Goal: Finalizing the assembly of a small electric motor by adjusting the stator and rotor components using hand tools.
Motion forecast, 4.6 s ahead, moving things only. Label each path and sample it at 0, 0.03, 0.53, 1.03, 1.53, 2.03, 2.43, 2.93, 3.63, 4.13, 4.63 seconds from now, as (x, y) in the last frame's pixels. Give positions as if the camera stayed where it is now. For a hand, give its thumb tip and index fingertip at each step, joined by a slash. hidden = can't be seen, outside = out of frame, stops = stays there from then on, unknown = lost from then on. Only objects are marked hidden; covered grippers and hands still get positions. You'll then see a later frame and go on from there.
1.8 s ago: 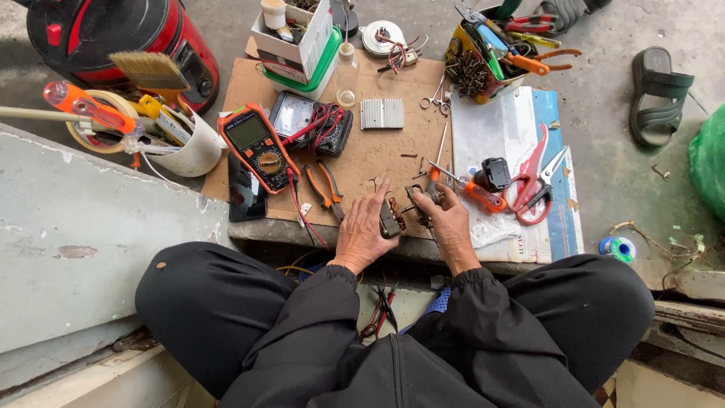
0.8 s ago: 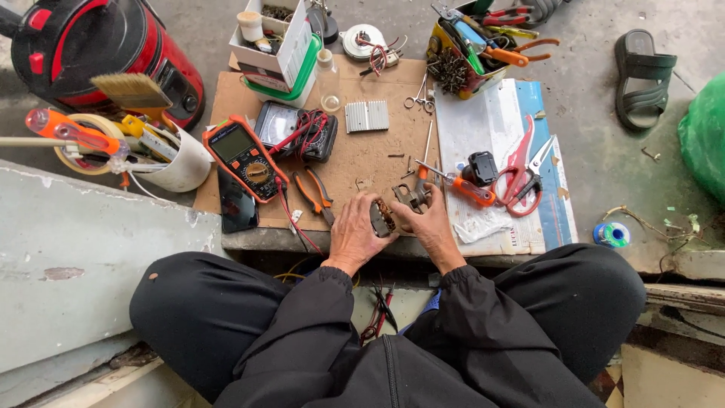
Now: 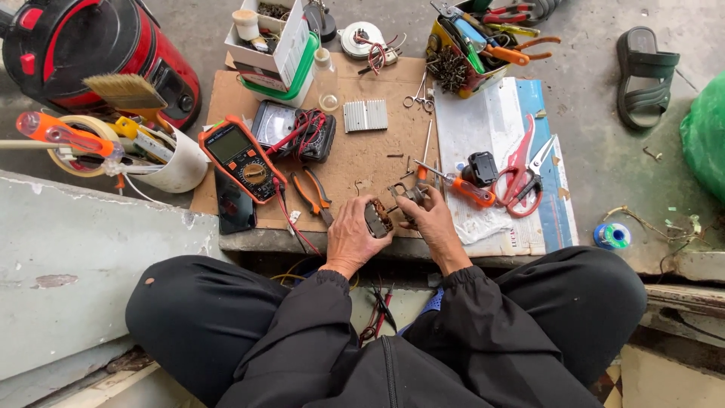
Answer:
copper-wound motor stator with rotor shaft: (377, 218) (377, 218) (377, 217) (378, 213) (379, 199) (369, 202) (365, 200) (367, 199) (361, 196) (358, 195) (355, 196)
dark round spoked motor end cap: (410, 198) (410, 198) (410, 198) (409, 190) (403, 178) (378, 187) (376, 190) (377, 191) (474, 91) (450, 119) (461, 120)
left hand: (394, 235)/(374, 198) (393, 235)/(374, 198) (395, 233)/(375, 196) (399, 230)/(378, 194) (399, 213)/(380, 177) (372, 204)/(373, 190) (370, 208)/(370, 195) (372, 207)/(372, 195) (369, 194)/(366, 188) (382, 208)/(361, 188) (364, 190)/(347, 184)
right hand: (397, 198)/(423, 186) (397, 198)/(422, 186) (398, 198)/(421, 182) (395, 197)/(420, 177) (383, 188)/(418, 156) (353, 210)/(394, 165) (354, 215)/(388, 167) (353, 209)/(388, 170) (440, 111)/(493, 73) (428, 131)/(448, 98) (364, 240)/(395, 188)

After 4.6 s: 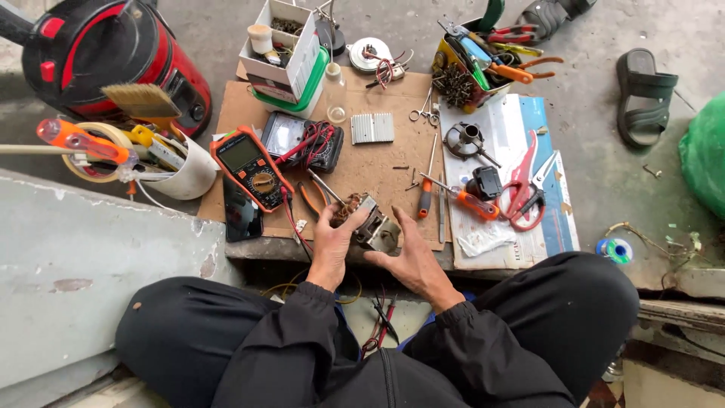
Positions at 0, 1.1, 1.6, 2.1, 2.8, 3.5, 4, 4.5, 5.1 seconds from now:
copper-wound motor stator with rotor shaft: (357, 213) (373, 233) (368, 230) (364, 228) (359, 224) (353, 221) stops
motor rear housing with beige gearbox: (382, 233) (397, 236) (411, 233) stops
left hand: (366, 208)/(348, 201) (381, 226)/(377, 223) (377, 221)/(372, 216) (375, 217)/(367, 209) (371, 215)/(363, 205) (367, 211)/(351, 199) stops
right hand: (366, 258)/(396, 206) (375, 264)/(397, 210) (383, 260)/(414, 217) (386, 261)/(415, 217) (385, 262)/(415, 217) (394, 261)/(420, 214) (397, 263)/(421, 216) (395, 271)/(421, 223) (396, 262)/(420, 221)

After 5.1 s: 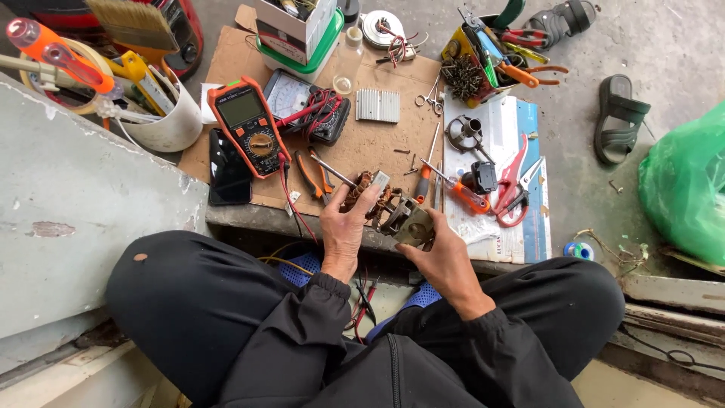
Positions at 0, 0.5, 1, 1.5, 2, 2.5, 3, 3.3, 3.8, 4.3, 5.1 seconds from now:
copper-wound motor stator with rotor shaft: (370, 193) (354, 183) (349, 183) (372, 176) (370, 165) (376, 169) (392, 175) stops
dark round spoked motor end cap: (464, 133) (464, 133) (464, 133) (464, 133) (464, 133) (464, 133) (469, 127) (496, 98) (491, 159) (461, 157) (458, 86)
motor rear housing with beige gearbox: (408, 221) (416, 222) (458, 177) (513, 132) (517, 141) stops
left hand: (385, 186)/(360, 171) (361, 174)/(344, 166) (346, 175)/(333, 173) (354, 182)/(360, 180) (360, 161)/(354, 168) (373, 163)/(343, 171) (346, 167)/(312, 157) (399, 119)/(368, 105) (521, 211)/(513, 105) (499, 207)/(471, 107) (460, 131)/(454, 29)
right hand: (397, 246)/(424, 207) (404, 249)/(433, 212) (436, 196)/(474, 178) (499, 141)/(521, 145) (483, 137)/(499, 122) (466, 166)/(487, 152) (471, 129)/(479, 123) (510, 101)/(514, 94) (473, 177)/(461, 159) (444, 183)/(442, 170) (494, 230)/(495, 239)

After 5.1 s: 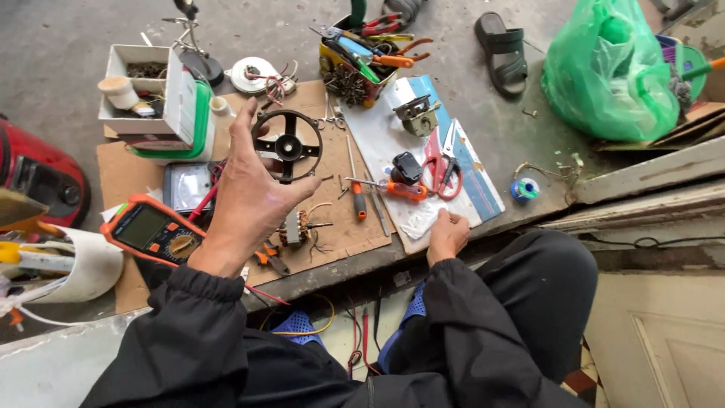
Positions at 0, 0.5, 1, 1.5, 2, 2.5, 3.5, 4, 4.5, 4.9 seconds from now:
dark round spoked motor end cap: (287, 146) (309, 118) (320, 129) (317, 131) (319, 132) (366, 208) (312, 206) stops
white tissue: (420, 221) (391, 222) (393, 154) (376, 149) (377, 150) (418, 157) (394, 182) (348, 167) (342, 177) (342, 199)
left hand: (317, 182)/(254, 96) (343, 156)/(268, 70) (346, 169)/(281, 84) (341, 169)/(283, 89) (336, 171)/(289, 91) (378, 237)/(344, 182) (381, 166)/(378, 174) (344, 164)/(340, 165) (353, 187)/(356, 184) (342, 198)/(344, 197)
right hand: (441, 209)/(448, 214) (398, 201)/(410, 188) (400, 130)/(395, 117) (380, 127)/(374, 122) (380, 123)/(373, 121) (429, 119)/(423, 114) (388, 151)/(379, 151) (373, 188)/(363, 183) (361, 196)/(353, 201) (351, 201)/(345, 210)

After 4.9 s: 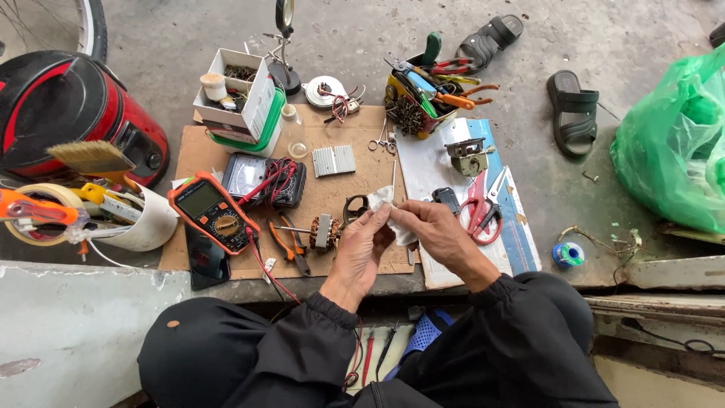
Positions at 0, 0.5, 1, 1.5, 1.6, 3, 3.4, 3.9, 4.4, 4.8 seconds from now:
dark round spoked motor end cap: (356, 207) (356, 207) (356, 207) (356, 207) (356, 207) (356, 207) (356, 207) (368, 211) (372, 170) (346, 221)
white tissue: (387, 209) (336, 205) (320, 202) (330, 201) (333, 204) (371, 235) (390, 227) (425, 215) (439, 209) (366, 229)
metal tweezers: (410, 255) (410, 255) (410, 255) (400, 242) (408, 252) (385, 260) (408, 249) (439, 237) (462, 232) (392, 255)
left hand: (388, 208)/(390, 209) (341, 204)/(345, 208) (335, 207)/(324, 208) (341, 212)/(343, 215) (345, 215)/(345, 211) (363, 231)/(369, 222) (356, 236)/(359, 222) (376, 237)/(369, 182) (370, 154)/(370, 154) (320, 210)/(344, 214)
right hand: (395, 212)/(388, 220) (369, 233)/(363, 236) (409, 210)/(418, 223) (400, 257)/(398, 258) (398, 272)/(395, 270) (398, 274)/(392, 260) (418, 265)/(408, 262) (441, 261)/(438, 253) (457, 256)/(445, 253) (401, 269)/(399, 267)

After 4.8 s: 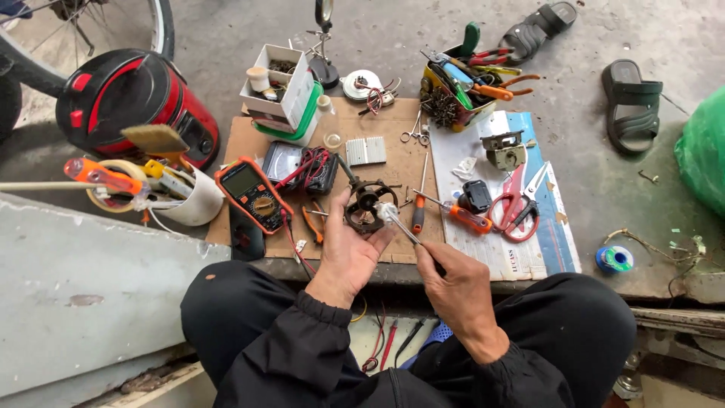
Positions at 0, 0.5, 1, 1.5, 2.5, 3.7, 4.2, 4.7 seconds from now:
dark round spoked motor end cap: (372, 206) (354, 221) (355, 223) (355, 224) (364, 228) (352, 227) stops
white tissue: (387, 212) (355, 220) (354, 224) (358, 226) (365, 229) (353, 227) stops
metal tweezers: (407, 232) (371, 235) (371, 238) (374, 241) (375, 235) (361, 230) (365, 227) hidden
left hand: (346, 194)/(370, 200) (331, 200)/(351, 212) (333, 203)/(354, 211) (330, 203)/(353, 210) (353, 213)/(361, 219) (340, 214)/(337, 220) (345, 217)/(339, 222) (346, 216)/(340, 224)
right hand: (420, 252)/(418, 250) (383, 245)/(383, 250) (382, 247)/(390, 263) (389, 251)/(388, 250) (401, 245)/(393, 242) (374, 239)/(375, 238) (360, 238)/(362, 252) (359, 235)/(368, 240)

